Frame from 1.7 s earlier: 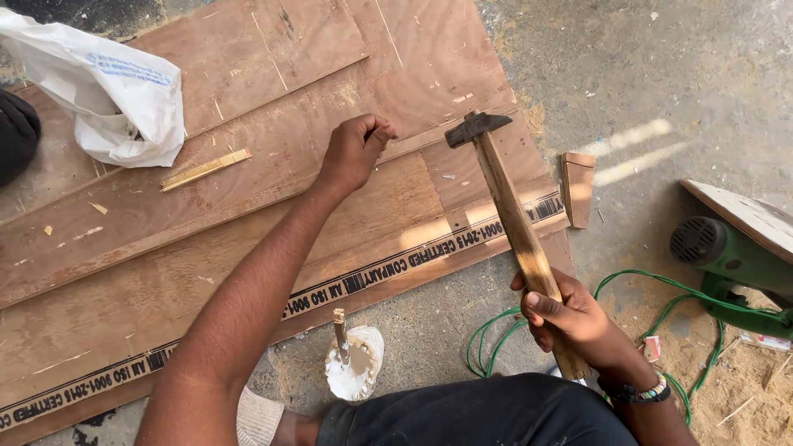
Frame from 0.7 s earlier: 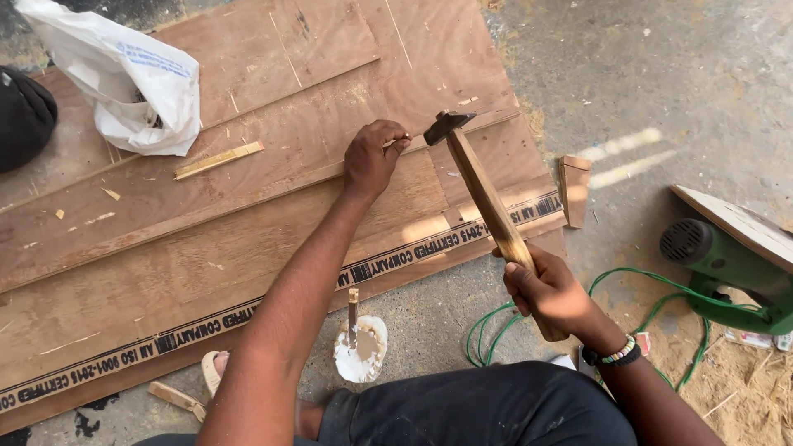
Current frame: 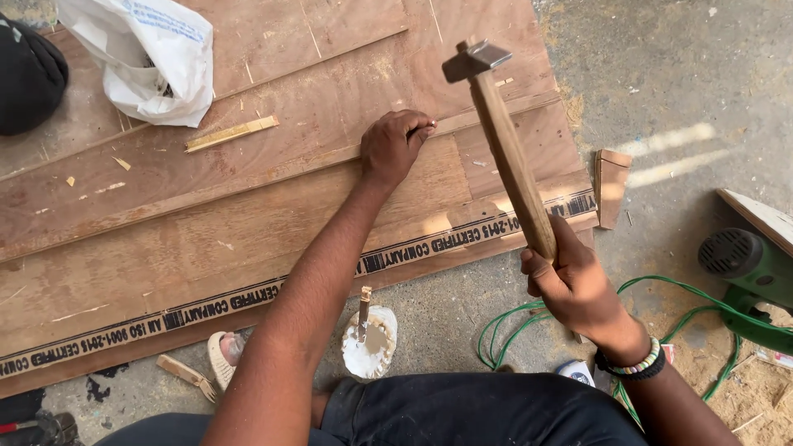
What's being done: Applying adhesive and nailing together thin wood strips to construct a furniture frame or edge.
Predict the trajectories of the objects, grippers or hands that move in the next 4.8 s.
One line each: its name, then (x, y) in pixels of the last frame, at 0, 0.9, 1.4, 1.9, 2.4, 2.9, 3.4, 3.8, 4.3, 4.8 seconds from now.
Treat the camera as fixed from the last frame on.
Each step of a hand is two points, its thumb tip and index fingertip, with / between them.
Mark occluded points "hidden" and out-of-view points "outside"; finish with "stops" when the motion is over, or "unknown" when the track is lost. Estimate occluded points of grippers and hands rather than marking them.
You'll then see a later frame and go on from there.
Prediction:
wooden-handled hammer: (518, 180) (597, 191) (728, 342) (730, 280) (759, 242) stops
short tapered plywood block: (611, 187) (611, 187) (611, 187) (611, 187) (618, 164) (576, 126) (579, 124) (579, 122) (576, 123) (584, 158)
small metal nail: (430, 126) (440, 128) (488, 127) stops
left hand: (433, 129)/(427, 126) (435, 132)/(430, 123) (427, 134)/(419, 114) (418, 139)/(403, 119) (413, 142)/(400, 124) (418, 146)/(405, 127) stops
right hand: (521, 258)/(520, 244) (567, 256)/(551, 230) (665, 358)/(627, 346) (632, 292)/(623, 286) (606, 186)/(636, 163) (590, 145)/(580, 131) (592, 144)/(584, 131) (594, 142)/(585, 130) (592, 143)/(584, 131) (603, 178)/(594, 164)

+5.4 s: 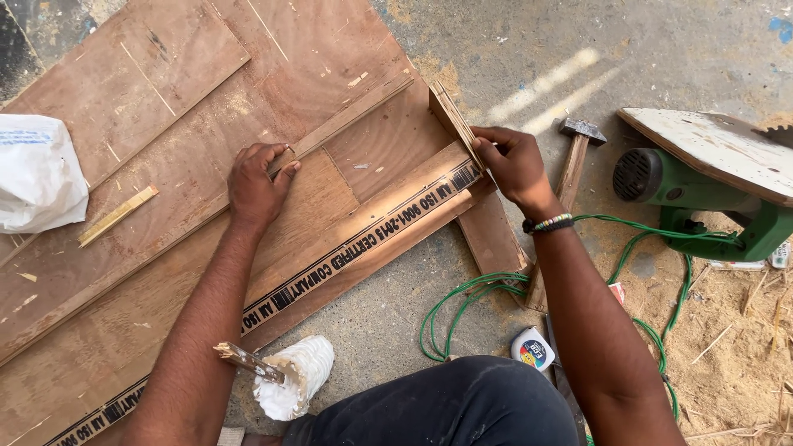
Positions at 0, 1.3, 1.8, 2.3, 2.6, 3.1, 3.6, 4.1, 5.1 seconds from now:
short tapered plywood block: (456, 125) (568, 179) (658, 380) (658, 380) hidden hidden hidden hidden hidden
longer angled plywood offcut: hidden outside outside outside (593, 124) (472, 96) (470, 94) (475, 89) (469, 93)
right hand: (475, 142)/(470, 131) (598, 229)/(585, 214) outside outside (563, 170)/(563, 143) (492, 128)/(487, 117) stops

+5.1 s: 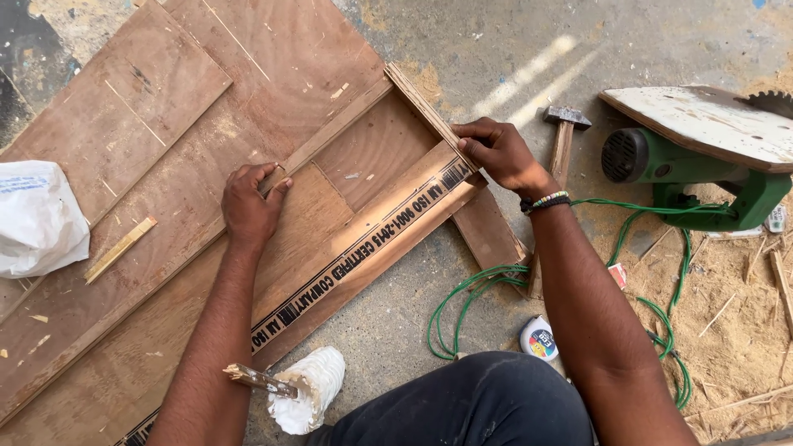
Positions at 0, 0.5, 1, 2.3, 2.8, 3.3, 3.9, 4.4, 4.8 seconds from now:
wooden-handled hammer: (559, 171) (559, 171) (559, 171) (389, 201) (370, 216) (360, 213) (338, 131) (369, 112) (362, 114)
longer angled plywood offcut: (430, 115) (431, 116) (472, 101) (378, 182) stops
right hand: (458, 143)/(450, 132) (459, 143)/(454, 132) (511, 135)/(515, 119) (391, 257)/(390, 238) (385, 246)/(376, 216) (377, 237)/(376, 214) (357, 221)/(355, 194) (353, 221)/(358, 189) (369, 215)/(371, 183)

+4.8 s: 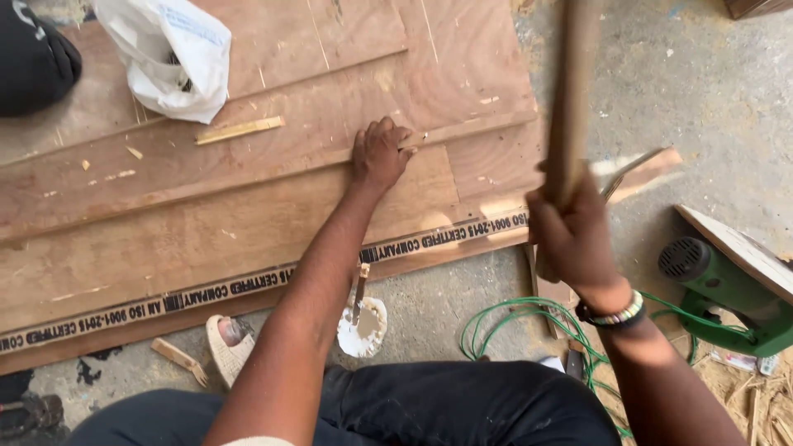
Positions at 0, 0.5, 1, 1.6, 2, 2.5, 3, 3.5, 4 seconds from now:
wooden-handled hammer: (566, 124) (568, 124) (607, 127) (477, 198) (468, 201) (482, 195) (500, 171) (553, 115) (596, 106)
right hand: (522, 203)/(533, 180) (520, 202)/(531, 180) (517, 202)/(525, 191) (487, 222)/(495, 215) (496, 220)/(504, 214) (490, 215)/(497, 208) (505, 213)/(516, 204) (519, 198)/(531, 185) (524, 190)/(529, 187)

